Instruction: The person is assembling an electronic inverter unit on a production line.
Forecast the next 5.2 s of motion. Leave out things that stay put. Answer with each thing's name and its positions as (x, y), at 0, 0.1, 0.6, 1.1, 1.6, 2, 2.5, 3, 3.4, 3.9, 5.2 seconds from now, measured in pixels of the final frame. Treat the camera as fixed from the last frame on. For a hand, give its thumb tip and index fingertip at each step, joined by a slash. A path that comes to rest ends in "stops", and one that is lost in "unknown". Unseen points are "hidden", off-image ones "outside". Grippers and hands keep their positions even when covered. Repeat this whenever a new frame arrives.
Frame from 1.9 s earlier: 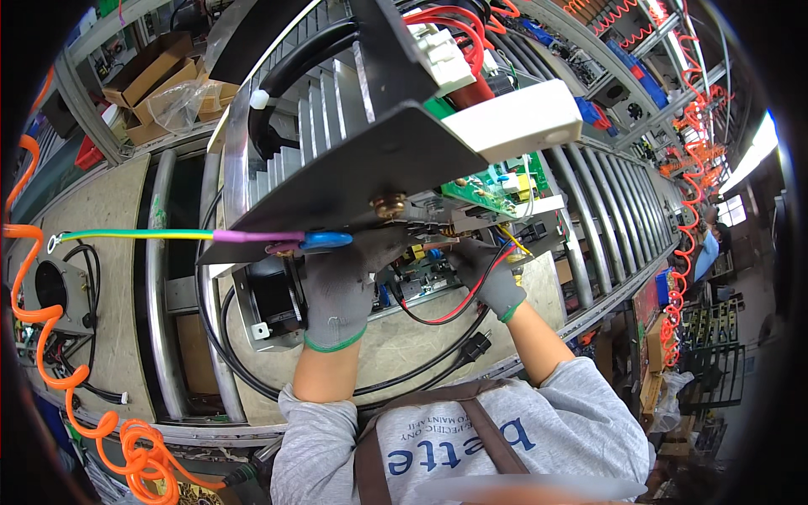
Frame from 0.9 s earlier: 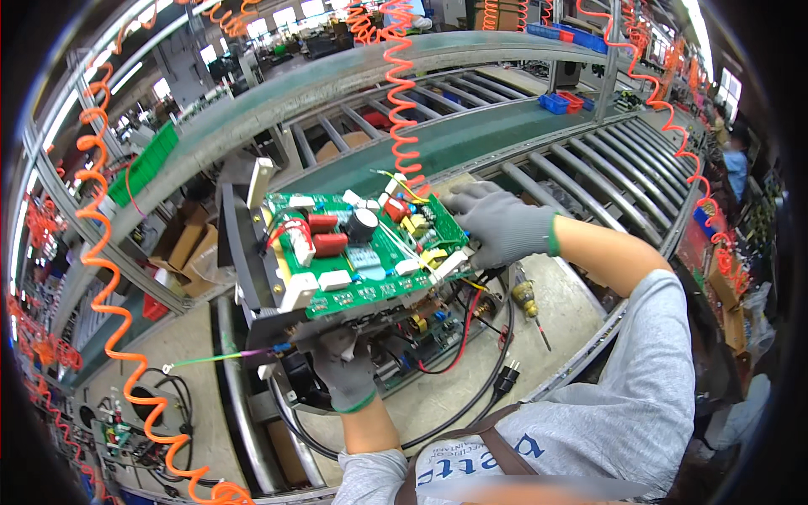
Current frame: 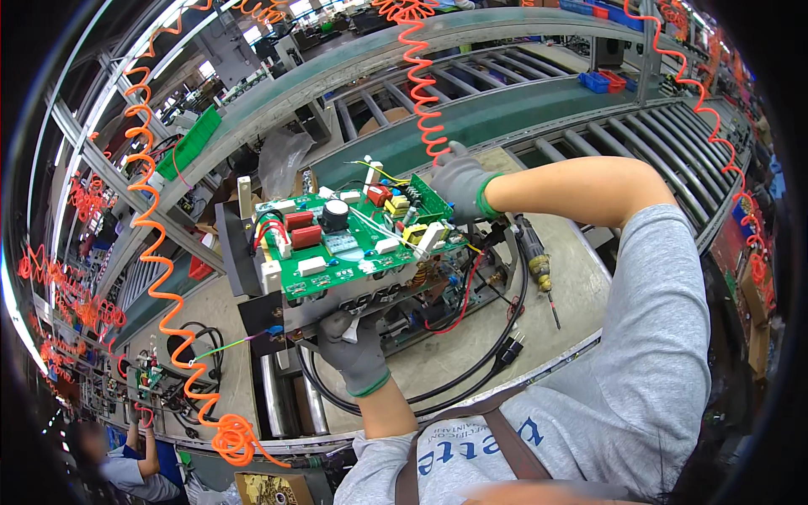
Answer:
green circuit board with heatsink: (343, 246) (342, 250) (352, 251) (413, 212) (408, 195) (428, 183) (420, 233) (392, 262) (399, 261) (404, 268) (412, 260)
left hand: (339, 320)/(317, 280) (339, 322)/(316, 281) (343, 325)/(327, 293) (425, 292)/(406, 272) (413, 276)/(406, 260) (408, 270)/(406, 245) (412, 299)/(412, 272) (393, 314)/(389, 272) (398, 314)/(395, 272) (395, 320)/(393, 279) (438, 308)/(420, 291)
right hand: (446, 211)/(446, 196) (450, 213)/(458, 201) (460, 183)/(466, 176) (463, 172)/(450, 188) (473, 159)/(458, 175) (483, 157)/(469, 165) (479, 165)/(464, 169) (474, 182)/(473, 197) (470, 181)/(470, 197) (470, 181)/(466, 196) (404, 285)/(326, 254)

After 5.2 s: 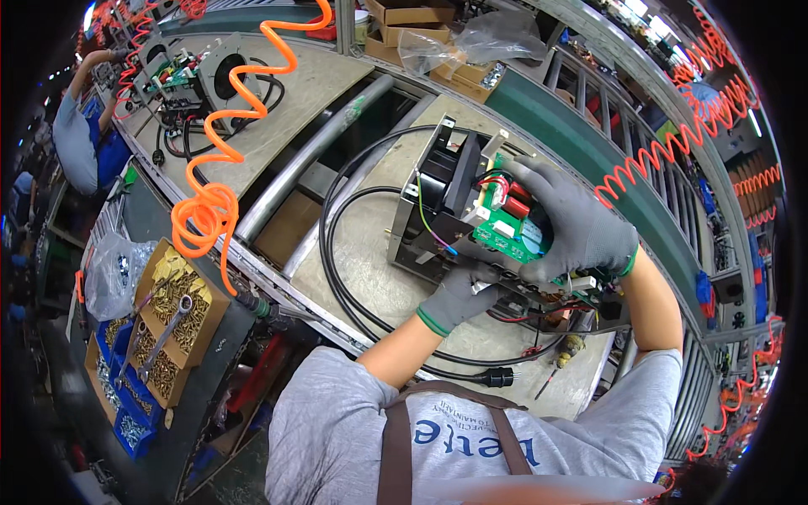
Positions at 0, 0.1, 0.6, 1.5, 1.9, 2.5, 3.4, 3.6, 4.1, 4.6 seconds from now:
green circuit board with heatsink: (508, 225) (511, 228) (508, 230) (465, 234) (506, 223) (521, 233) (404, 240) (411, 251) (434, 254) (448, 256)
gray metal inverter chassis: (486, 259) (486, 259) (486, 259) (486, 259) (486, 259) (511, 277) (421, 274) (426, 274) (439, 269) (448, 275)
left hand: (499, 290)/(505, 262) (488, 300)/(495, 279) (419, 277)/(420, 268) (421, 268)/(412, 261) (421, 264)/(408, 258) (440, 266)/(429, 261) (416, 204)/(417, 201) (430, 200)/(432, 199) (436, 195)/(441, 196) (438, 184)/(443, 183)
right hand: (535, 265)/(515, 162) (541, 267)/(520, 166) (535, 268)/(517, 166) (524, 283)/(506, 177) (674, 188)/(661, 152) (608, 267)/(592, 252) (507, 211)/(505, 200) (491, 222)/(490, 211) (498, 222)/(500, 216) (498, 221)/(501, 209)

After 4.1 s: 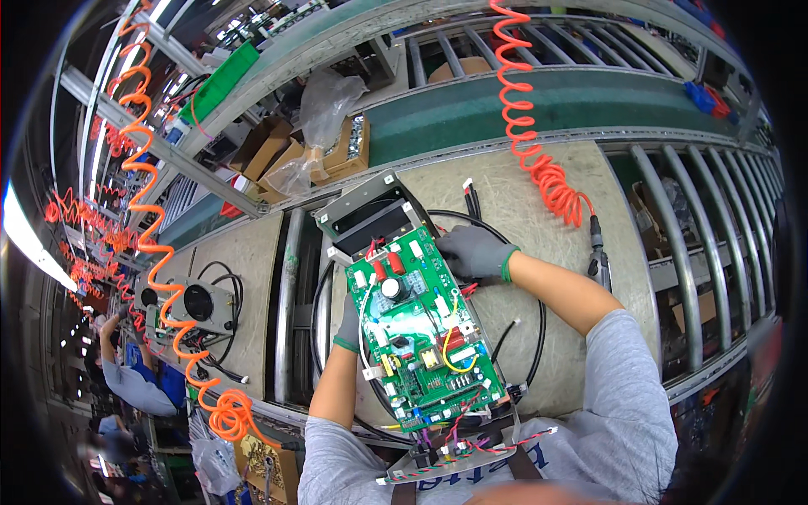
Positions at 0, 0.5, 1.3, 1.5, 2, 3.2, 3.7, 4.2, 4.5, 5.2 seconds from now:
green circuit board with heatsink: (417, 328) (431, 320) (416, 269) (408, 275) (375, 273) (359, 283) stops
gray metal inverter chassis: (423, 341) (437, 338) (432, 324) (428, 329) (387, 326) (375, 338) stops
left hand: (384, 282)/(392, 276) (378, 273)/(385, 265) (373, 402)/(369, 391) (407, 398)/(389, 383) (362, 376)/(359, 374) (413, 376)/(415, 369) (414, 373)/(416, 368) (434, 369)/(429, 363) (390, 419)/(383, 405) (233, 446)/(228, 446)
right hand: (443, 265)/(443, 256) (447, 261)/(443, 246) (509, 367)/(497, 343) (501, 360)/(489, 344) (457, 371)/(449, 355) (433, 364)/(424, 344) (450, 375)/(444, 361) (451, 360)/(441, 354) (449, 351)/(437, 338) (474, 335)/(458, 323)

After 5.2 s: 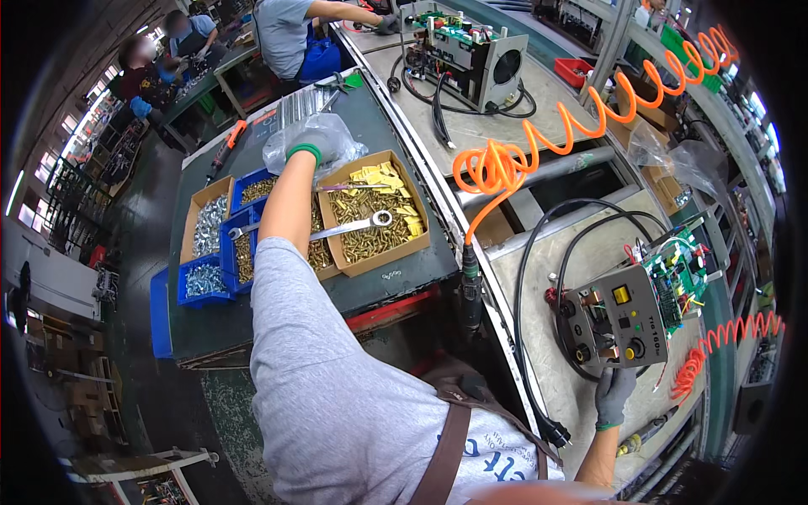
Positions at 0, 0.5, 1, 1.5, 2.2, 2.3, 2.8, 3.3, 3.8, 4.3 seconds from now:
left hand: (332, 152)/(322, 145) (328, 156)/(323, 152) (459, 322)/(461, 303) (564, 394)/(571, 375) (293, 129)/(286, 126) (316, 113)/(307, 110) (576, 342)/(583, 336) (584, 343)/(582, 333) (587, 349)/(582, 344) (576, 340)/(575, 337)
right hand: (606, 367)/(614, 350) (608, 358)/(614, 349) (602, 370)/(603, 363) (556, 399)/(569, 382) (600, 370)/(605, 359) (603, 371)/(608, 359) (594, 363)/(601, 345) (586, 353)/(587, 337) (579, 359)/(580, 344) (570, 357)/(575, 340)

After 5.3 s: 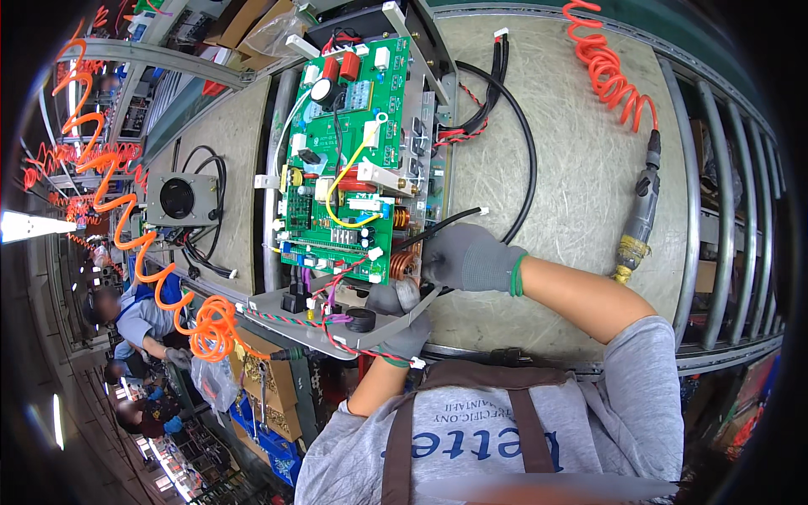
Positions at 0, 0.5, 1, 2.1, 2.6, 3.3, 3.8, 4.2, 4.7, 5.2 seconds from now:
gray metal inverter chassis: (366, 227) (366, 227) (366, 227) (366, 227) (369, 217) (388, 181) (362, 213) stops
pneumatic screwdriver with yellow tape: (640, 212) (640, 212) (640, 212) (640, 212) (640, 212) (640, 212) (617, 213) (606, 229) (616, 293) (596, 308)
left hand: (408, 283)/(404, 290) (411, 278)/(405, 279) (408, 277)/(411, 285) (422, 275)/(418, 269) (457, 290)/(426, 282) (360, 260)/(330, 249) (336, 306)/(321, 298) (256, 364)/(253, 359) (283, 355)/(278, 353) (260, 368)/(260, 369)
right hand: (428, 271)/(431, 265) (430, 268)/(437, 263) (426, 278)/(424, 274) (428, 264)/(426, 249) (484, 122)/(480, 112) (516, 84)/(524, 60) (634, 226)/(613, 207) (612, 251)/(609, 224) (609, 318)/(607, 303) (585, 309)/(577, 299)

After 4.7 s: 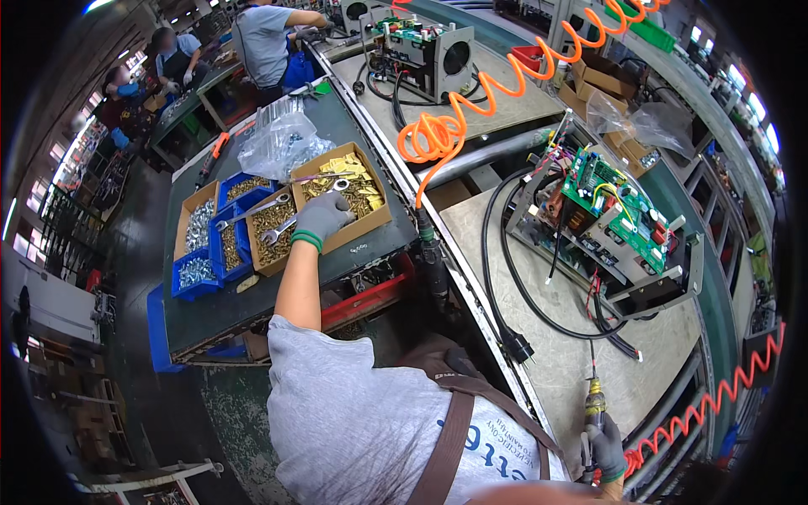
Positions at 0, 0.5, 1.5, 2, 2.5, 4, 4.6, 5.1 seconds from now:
pneumatic screwdriver with yellow tape: (595, 423) (589, 416) (565, 405) (562, 413) (556, 410) (559, 376) (560, 377) (577, 411)
left hand: (352, 216)/(344, 209) (325, 196)/(319, 196) (588, 291)/(593, 286) (596, 300)/(601, 295) (601, 305)/(609, 297) (583, 307)/(598, 286) (583, 309)/(599, 287) (550, 276)/(562, 247)
right hand: (587, 430)/(589, 423) (601, 403)/(590, 400) (566, 409)/(566, 398) (560, 420)/(564, 406) (552, 419)/(564, 397) (572, 368)/(562, 373) (574, 367)/(563, 368) (601, 400)/(580, 394)

